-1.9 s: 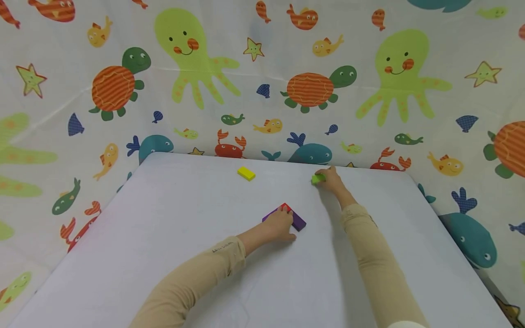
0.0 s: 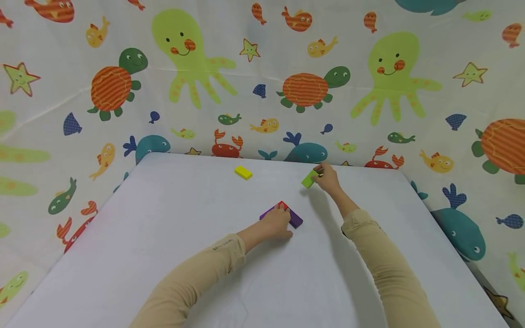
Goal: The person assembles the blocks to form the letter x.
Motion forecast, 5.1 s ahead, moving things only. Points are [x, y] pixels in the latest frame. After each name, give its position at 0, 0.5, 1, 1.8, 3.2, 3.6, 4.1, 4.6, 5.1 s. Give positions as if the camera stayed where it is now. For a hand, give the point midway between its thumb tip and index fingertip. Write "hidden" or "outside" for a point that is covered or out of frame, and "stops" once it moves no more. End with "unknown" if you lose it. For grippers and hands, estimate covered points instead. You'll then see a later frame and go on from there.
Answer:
light green rectangular block: [310, 179] [304, 185] [298, 189] [292, 196] [290, 199] stops
right hand: [310, 173] [304, 180] [299, 184] [293, 190] [290, 195] stops

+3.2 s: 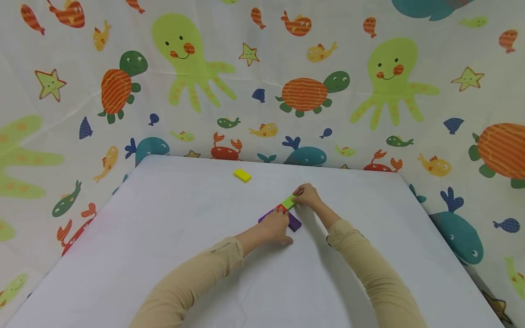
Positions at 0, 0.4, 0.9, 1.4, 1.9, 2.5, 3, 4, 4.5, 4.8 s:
left hand: [286, 229] [286, 229] [286, 228] [286, 230] [284, 233] [283, 234] [281, 217] [275, 207] [274, 197] [269, 188]
right hand: [290, 198] [287, 198] [287, 199] [288, 198] [288, 198] [289, 196] [288, 197] [285, 209] [282, 213] [279, 214]

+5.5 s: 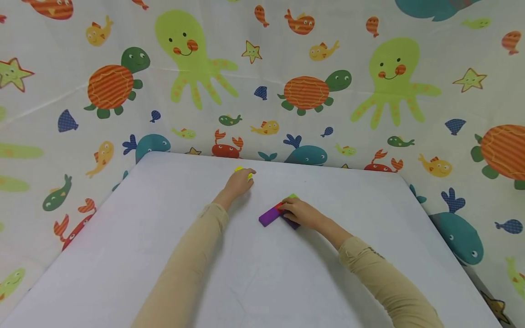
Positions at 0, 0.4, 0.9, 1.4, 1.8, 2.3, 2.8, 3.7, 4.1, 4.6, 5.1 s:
left hand: [249, 176] [244, 177] [244, 176] [241, 177] [240, 172] [239, 175] [238, 178] [237, 173] [238, 170] stops

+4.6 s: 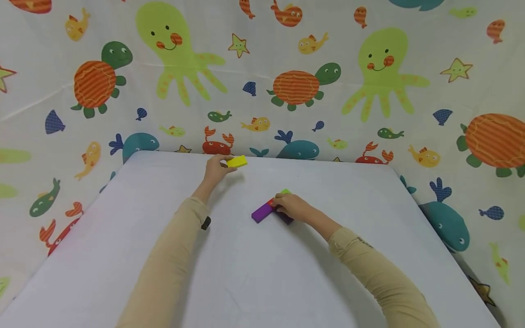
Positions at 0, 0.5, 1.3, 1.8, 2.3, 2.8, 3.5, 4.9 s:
yellow rectangular block: [236, 161] [240, 164] [246, 172] [254, 180] [258, 187] [262, 191] [265, 195] [267, 190]
left hand: [229, 163] [231, 165] [238, 171] [246, 179] [251, 185] [254, 189] [259, 192] [260, 191]

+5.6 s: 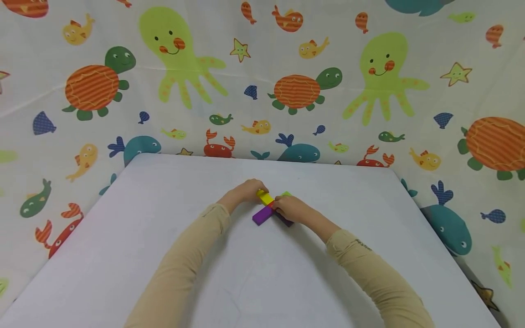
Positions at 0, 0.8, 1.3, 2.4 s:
left hand: [260, 197] [260, 195] [256, 189] [219, 180]
right hand: [269, 211] [269, 208] [270, 203] [299, 187]

